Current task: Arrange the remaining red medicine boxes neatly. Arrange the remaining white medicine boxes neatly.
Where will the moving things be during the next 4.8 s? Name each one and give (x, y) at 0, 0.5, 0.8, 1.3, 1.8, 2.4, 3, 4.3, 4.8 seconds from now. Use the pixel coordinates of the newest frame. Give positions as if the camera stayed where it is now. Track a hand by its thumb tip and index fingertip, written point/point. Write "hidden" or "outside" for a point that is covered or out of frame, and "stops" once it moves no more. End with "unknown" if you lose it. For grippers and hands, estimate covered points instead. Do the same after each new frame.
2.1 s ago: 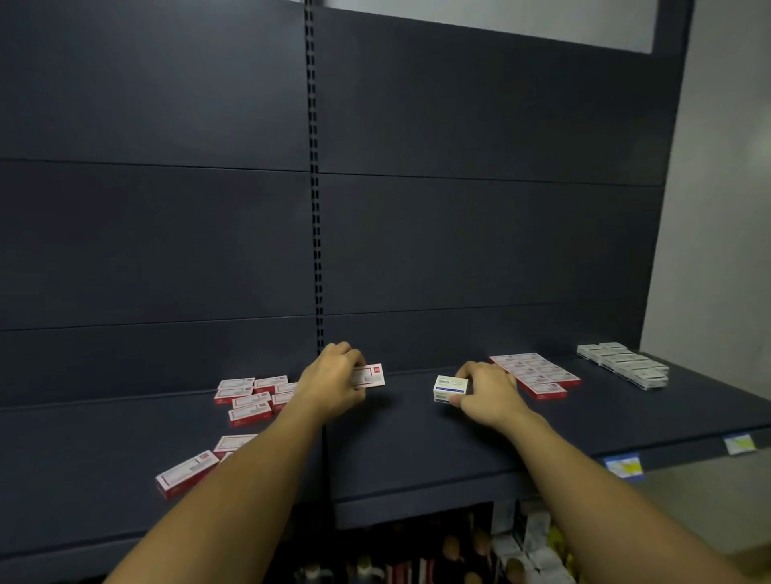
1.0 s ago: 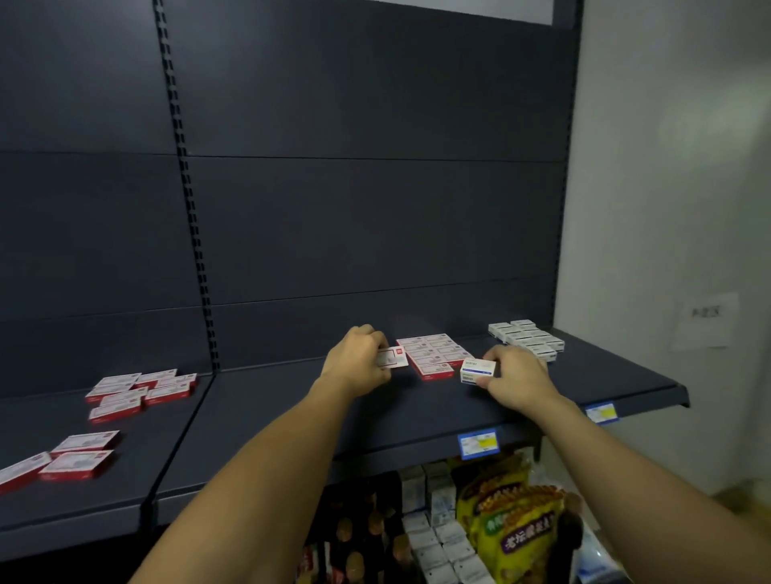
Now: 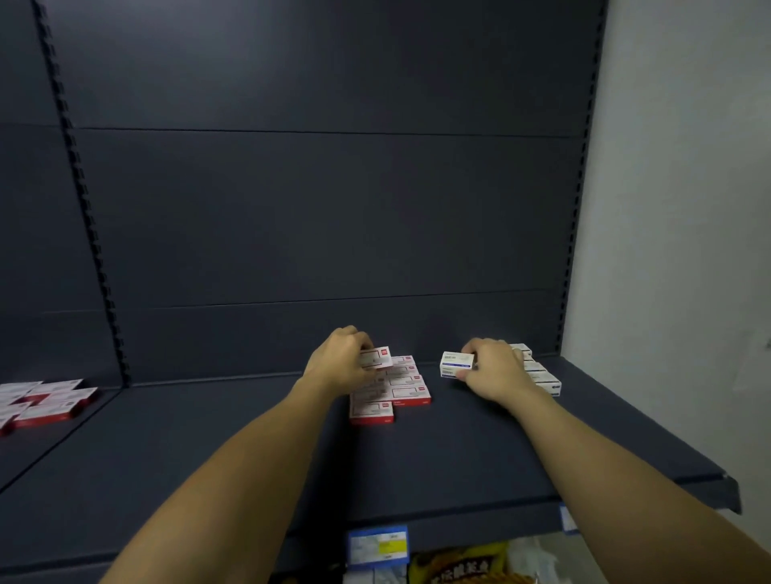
red and white medicine box: (375, 358) (399, 380) (409, 389) (413, 408) (416, 409) (415, 411) (412, 408) (412, 408) hidden
white and blue medicine boxes: (457, 365) (477, 376) (484, 369) (481, 372) (490, 371) (576, 388) (558, 398) hidden hidden
left hand: (378, 369)/(371, 352) (401, 391)/(397, 370) (421, 401)/(417, 380) (420, 409)/(418, 393) (412, 410)/(423, 405) (434, 388)/(434, 377) (420, 397)/(410, 376) outside outside
right hand: (457, 371)/(461, 356) (478, 382)/(478, 369) (485, 376)/(486, 362) (482, 378)/(480, 362) (493, 378)/(491, 361) (584, 397)/(568, 379) (567, 387)/(559, 368) (147, 465)/(157, 428) outside

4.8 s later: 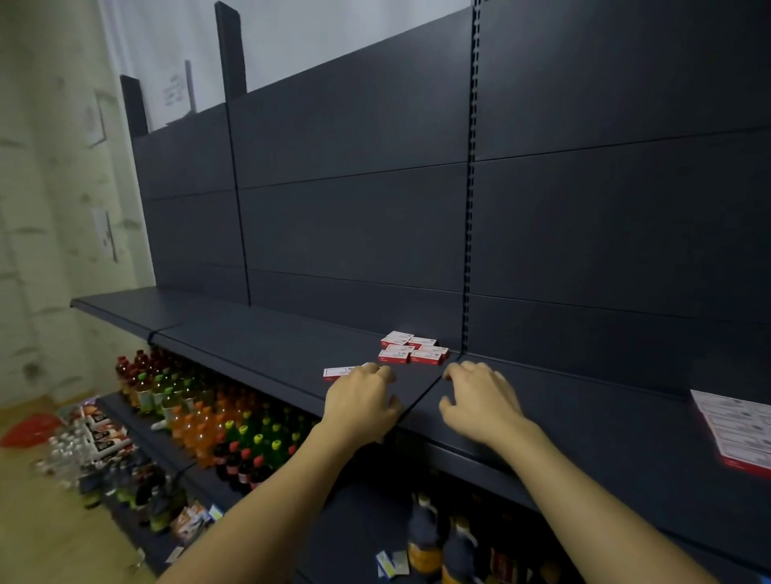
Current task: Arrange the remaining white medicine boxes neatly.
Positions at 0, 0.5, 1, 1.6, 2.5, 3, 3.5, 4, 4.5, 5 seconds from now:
red and white medicine box: (394, 341) (394, 341) (394, 341) (394, 341) (394, 343) (390, 342) (390, 336) (390, 338) (382, 331) (410, 331)
red and white medicine box: (434, 350) (434, 350) (434, 350) (434, 350) (434, 350) (437, 353) (435, 353) (439, 355) (440, 349) (452, 352)
left hand: (395, 392)/(395, 373) (377, 345)/(376, 337) (380, 337)/(381, 330) (381, 339)/(388, 333) (387, 344)/(394, 336) (381, 344)/(392, 334) (379, 337)/(390, 328) (386, 343)/(391, 331) (381, 341)/(384, 325) (406, 341)/(414, 323)
right hand: (442, 393)/(445, 369) (415, 338)/(420, 327) (427, 342)/(426, 332) (446, 350)/(443, 340) (444, 354)/(440, 346) (447, 356)/(443, 353) (435, 357)/(439, 350) (435, 358)/(446, 345) (434, 356)/(443, 343) (450, 360)/(457, 345)

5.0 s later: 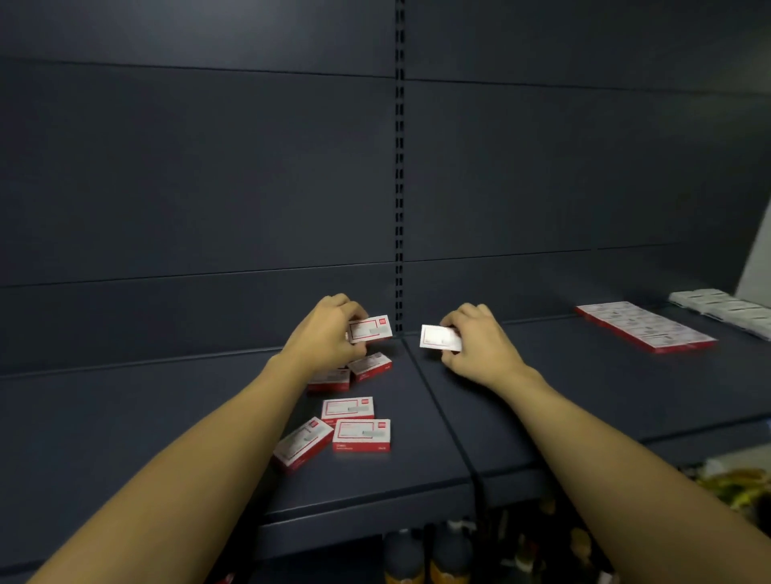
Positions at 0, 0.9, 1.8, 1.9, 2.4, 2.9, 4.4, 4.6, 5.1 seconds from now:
red and white medicine box: (370, 329) (555, 357) (616, 306) (616, 302) (609, 290) (593, 287) (588, 306) stops
red and white medicine box: (441, 338) (673, 374) (717, 317) (713, 312) (679, 293) (642, 289) (622, 301) stops
left hand: (368, 345)/(366, 315) (558, 377)/(551, 346) (625, 319)/(615, 298) (624, 313)/(616, 294) (621, 302)/(610, 283) (602, 297)/(592, 280) (597, 310)/(586, 300) stops
right hand: (445, 349)/(442, 327) (676, 388)/(662, 358) (711, 328)/(708, 306) (703, 323)/(703, 301) (679, 302)/(673, 281) (644, 296)/(634, 276) (626, 308)/(624, 291) (627, 307)/(625, 291) (635, 295)/(631, 285)

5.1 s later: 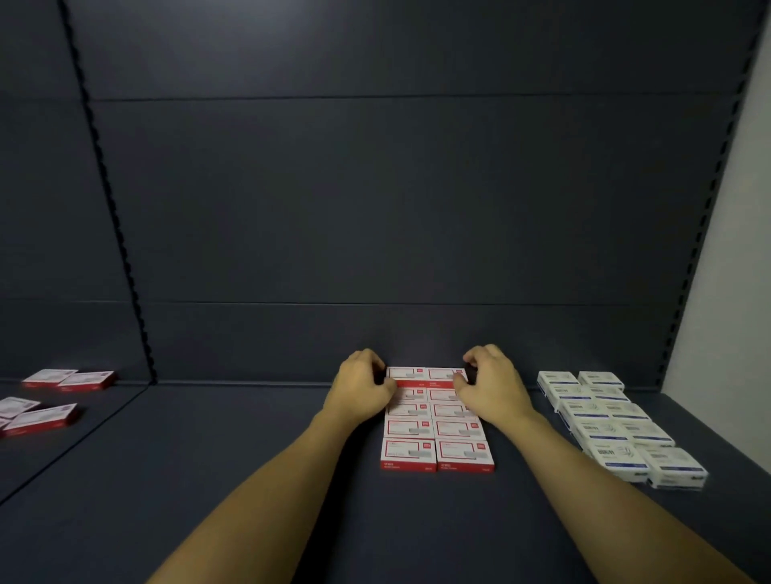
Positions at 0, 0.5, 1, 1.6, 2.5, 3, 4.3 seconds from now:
left hand: (391, 377)/(382, 369) (325, 361)/(314, 357) (130, 426)/(120, 423) outside outside outside/(9, 386) outside/(18, 386)
right hand: (454, 371)/(464, 356) (384, 361)/(390, 339) (232, 413)/(247, 389) outside/(2, 451) (24, 387)/(46, 373) (38, 407)/(59, 388) (35, 422)/(53, 386)

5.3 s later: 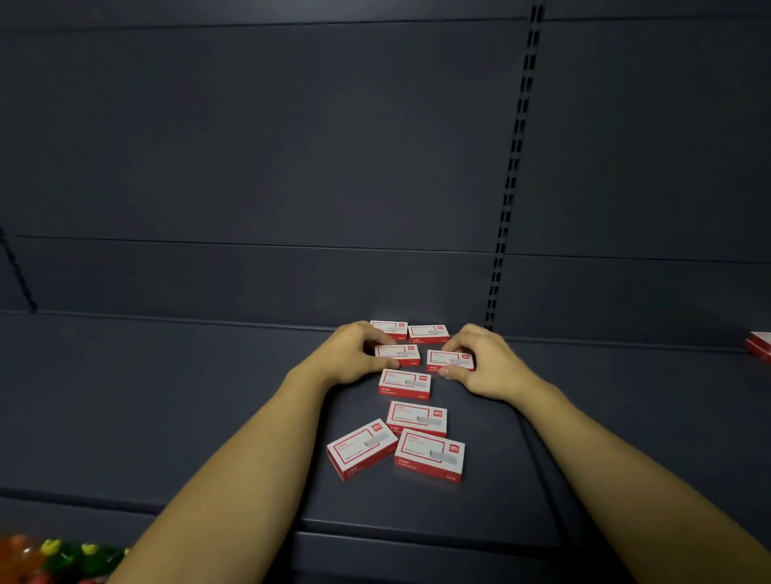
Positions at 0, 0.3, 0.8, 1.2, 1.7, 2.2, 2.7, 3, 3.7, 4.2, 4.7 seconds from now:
red and white medicine box: (398, 354) (390, 354) (430, 340) (522, 356) (713, 397) outside outside outside outside outside outside
red and white medicine box: (449, 360) (453, 360) (502, 355) (618, 380) outside outside outside outside outside stops
left hand: (398, 362)/(400, 346) (390, 363)/(386, 342) (425, 352)/(426, 320) (507, 371)/(505, 341) (668, 410)/(660, 379) outside outside outside outside outside outside
right hand: (439, 372)/(443, 353) (443, 373)/(448, 351) (498, 373)/(505, 353) (612, 397)/(616, 375) outside outside outside outside outside outside outside

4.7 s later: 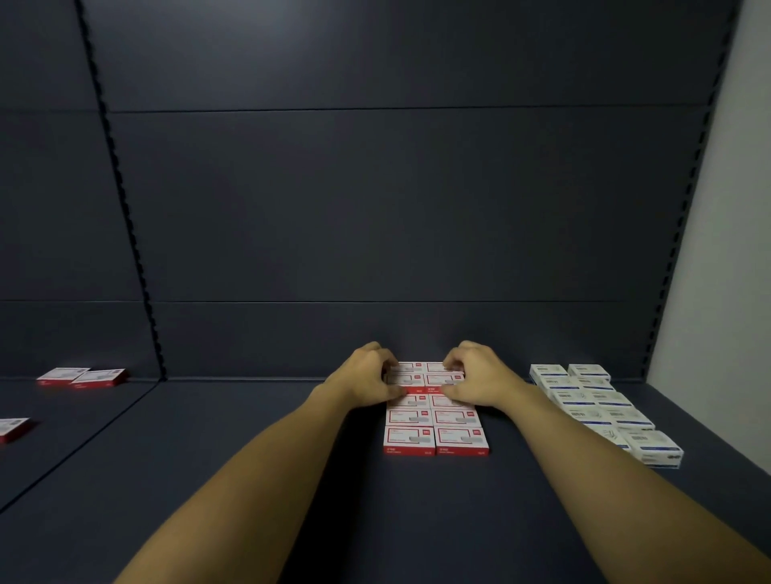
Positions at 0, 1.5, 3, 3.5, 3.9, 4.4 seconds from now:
red and white medicine box: (406, 382) (395, 394) hidden hidden hidden hidden
red and white medicine box: (445, 382) (438, 397) hidden hidden hidden hidden
left hand: (405, 387)/(397, 362) (21, 472)/(16, 472) outside (8, 378)/(27, 369) (30, 379)/(49, 364) (39, 387)/(51, 372)
right hand: (441, 387)/(444, 362) (159, 439)/(180, 411) (62, 382)/(81, 368) (71, 383)/(90, 370) (74, 385)/(94, 370) (75, 386)/(100, 369)

